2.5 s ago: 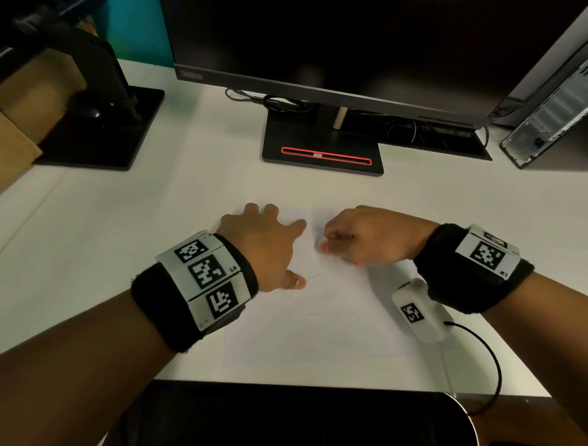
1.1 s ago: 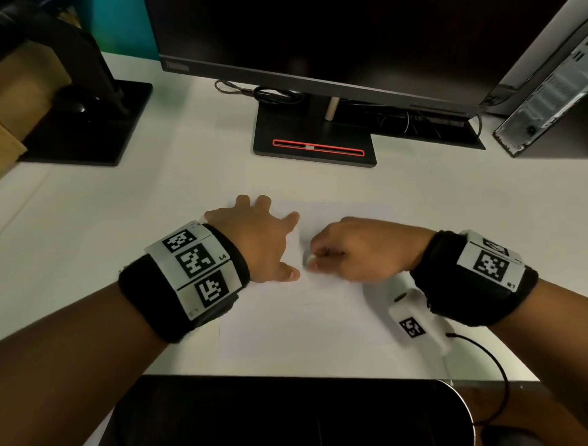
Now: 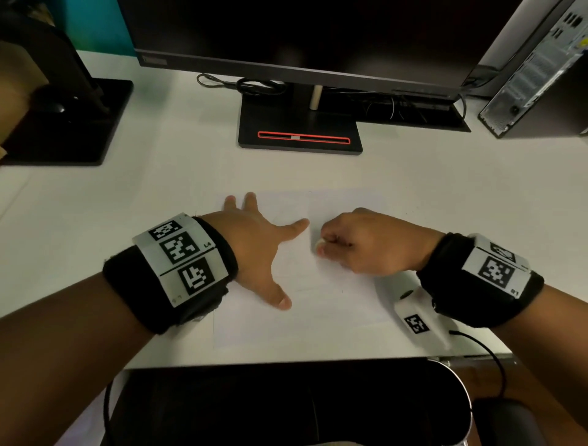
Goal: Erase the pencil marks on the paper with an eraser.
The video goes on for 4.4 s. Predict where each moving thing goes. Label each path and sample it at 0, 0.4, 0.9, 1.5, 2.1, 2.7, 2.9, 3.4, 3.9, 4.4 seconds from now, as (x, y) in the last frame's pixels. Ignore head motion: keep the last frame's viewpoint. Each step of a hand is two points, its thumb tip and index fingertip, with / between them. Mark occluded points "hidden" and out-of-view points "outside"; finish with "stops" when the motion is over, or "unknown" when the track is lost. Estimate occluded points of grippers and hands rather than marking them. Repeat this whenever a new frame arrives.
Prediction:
small white eraser: (319, 246) (307, 275) (316, 260) (326, 272) (336, 288) (372, 234) (320, 287) (367, 250) (374, 218) (374, 201)
left hand: (292, 301)/(304, 215) (291, 311)/(304, 215) (294, 309)/(303, 212) (295, 309)/(303, 211) (295, 308)/(302, 210) (295, 310)/(291, 206) (273, 319)/(278, 206) (277, 324)/(272, 206) (255, 327)/(271, 206) (259, 332)/(269, 207)
right hand: (316, 246)/(346, 255) (308, 272)/(338, 279) (314, 260)/(345, 266) (323, 270)/(352, 277) (333, 285)/(366, 293) (370, 236)/(384, 261) (318, 281)/(321, 302) (366, 243)/(344, 258) (373, 215)/(364, 220) (375, 202)/(362, 208)

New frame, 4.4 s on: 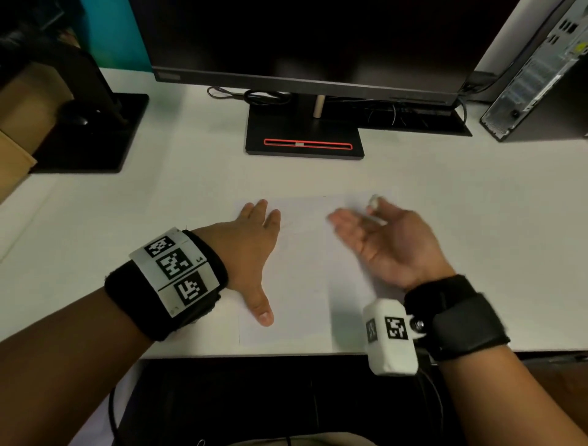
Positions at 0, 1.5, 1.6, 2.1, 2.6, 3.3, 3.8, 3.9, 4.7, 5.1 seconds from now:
small white eraser: (373, 202) (372, 180) (376, 181) hidden hidden hidden (327, 254) (324, 256) (333, 257) (331, 268)
left hand: (264, 325)/(274, 210) (275, 335)/(288, 216) (274, 334)/(294, 219) (275, 332)/(282, 214) (275, 330)/(282, 214) (277, 331)/(282, 214) (279, 331)/(282, 214) (278, 331)/(281, 214) (281, 332)/(282, 214) (279, 334)/(301, 219)
right hand: (375, 204)/(361, 209) (371, 179)/(359, 182) (374, 178)/(371, 183) (319, 243)/(339, 260) (314, 247)/(336, 263) (322, 233)/(344, 245) (324, 254)/(353, 263) (322, 257)/(350, 265) (329, 258)/(359, 269) (331, 266)/(359, 278)

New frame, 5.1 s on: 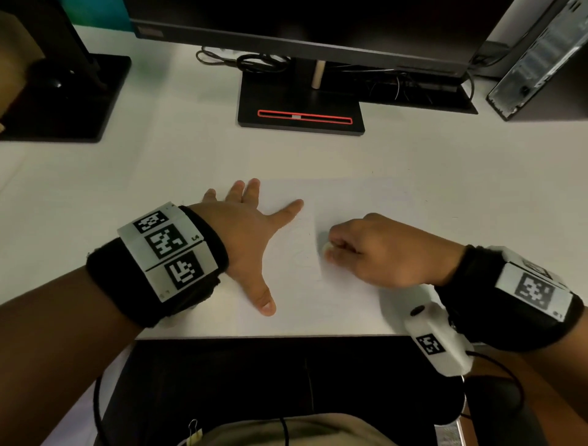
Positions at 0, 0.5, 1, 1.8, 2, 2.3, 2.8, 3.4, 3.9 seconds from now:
white sheet of paper: (329, 253) (329, 253) (329, 253) (329, 253) (329, 253) (329, 253) (329, 253) (329, 253) (332, 236)
small white eraser: (327, 248) (323, 273) (340, 258) (309, 300) (321, 272) (315, 277) (314, 285) (310, 275) (327, 238)
left hand: (272, 316)/(296, 197) (294, 324)/(324, 218) (300, 325)/(323, 216) (302, 324)/(323, 215) (299, 326)/(322, 215) (298, 327)/(322, 213) (297, 327)/(322, 214) (298, 325)/(321, 213) (296, 316)/(314, 211)
right hand: (327, 246)/(357, 259) (321, 269)/(353, 281) (334, 258)/(365, 270) (308, 295)/(338, 308) (317, 272)/(344, 284) (312, 274)/(341, 287) (312, 280)/(345, 291) (311, 268)/(343, 279) (325, 236)/(354, 248)

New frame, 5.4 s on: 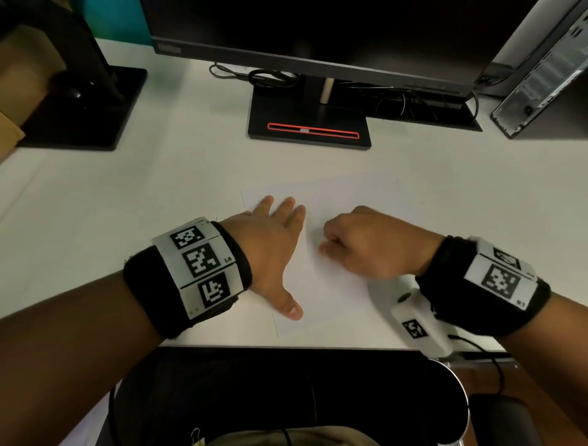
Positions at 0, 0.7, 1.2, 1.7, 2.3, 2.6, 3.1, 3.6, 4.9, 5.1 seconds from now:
small white eraser: (322, 244) (312, 249) (323, 239) (296, 261) (283, 267) (284, 258) hidden hidden hidden hidden
left hand: (297, 317)/(300, 206) (301, 314)/(294, 206) (298, 316)/(291, 205) (302, 313)/(278, 202) (304, 313)/(279, 204) (304, 312)/(278, 204) (304, 314)/(278, 204) (302, 314)/(278, 204) (294, 281)/(263, 196) (294, 281)/(262, 196)
right hand: (319, 243)/(345, 254) (309, 248)/(338, 258) (319, 238)/(350, 247) (298, 258)/(327, 270) (289, 264)/(316, 274) (286, 255)/(314, 266) (310, 208)/(336, 226) (295, 222)/(323, 239) (286, 223)/(312, 238) (293, 207)/(319, 223)

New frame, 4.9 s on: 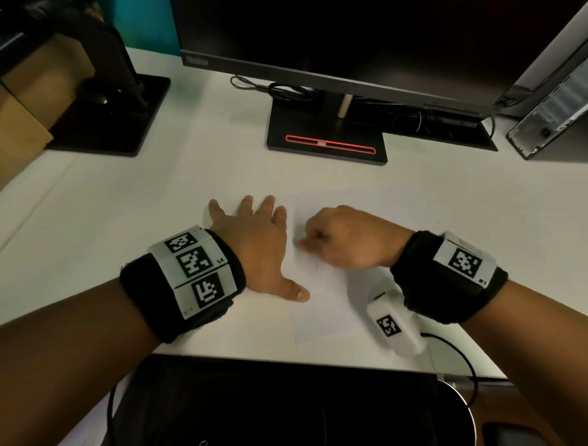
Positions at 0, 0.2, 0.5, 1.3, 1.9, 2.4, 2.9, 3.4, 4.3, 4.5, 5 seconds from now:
right hand: (303, 236)/(328, 252) (310, 220)/(336, 237) (307, 218)/(334, 235) (313, 223)/(340, 237) (306, 216)/(333, 232) (306, 204)/(330, 222) (304, 198)/(326, 215) (309, 197)/(328, 215) (346, 205)/(366, 225) (354, 228)/(378, 245) (346, 296)/(381, 313)

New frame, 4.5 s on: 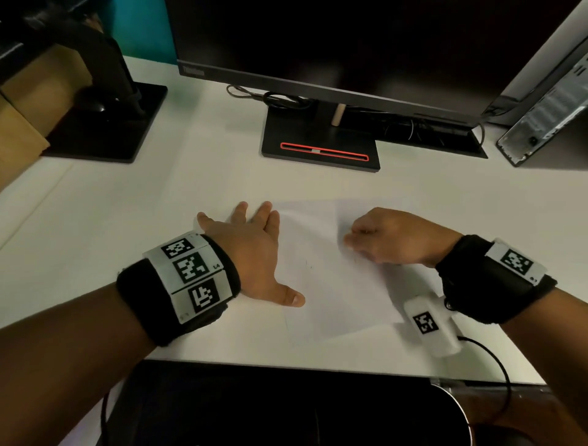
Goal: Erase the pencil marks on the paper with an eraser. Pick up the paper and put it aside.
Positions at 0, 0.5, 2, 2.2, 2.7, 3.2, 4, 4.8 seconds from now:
white sheet of paper: (342, 263) (342, 263) (351, 259) (345, 246) (387, 158) (408, 132) (406, 136) (107, 182)
small white eraser: hidden (339, 301) (425, 243) (445, 226) (507, 140) (528, 139) (540, 111) (144, 190)
left hand: (304, 300)/(271, 213) (301, 304)/(273, 213) (290, 231)/(287, 197) (282, 200)/(296, 197) (312, 102)/(321, 77) (332, 86)/(325, 7) (312, 85)/(308, 48) (20, 206)/(16, 184)
right hand: (348, 234)/(372, 251) (340, 302)/(373, 318) (425, 244)/(443, 264) (442, 226)/(468, 252) (504, 142)/(491, 174) (534, 139)/(512, 146) (549, 104)/(531, 135) (145, 190)/(143, 191)

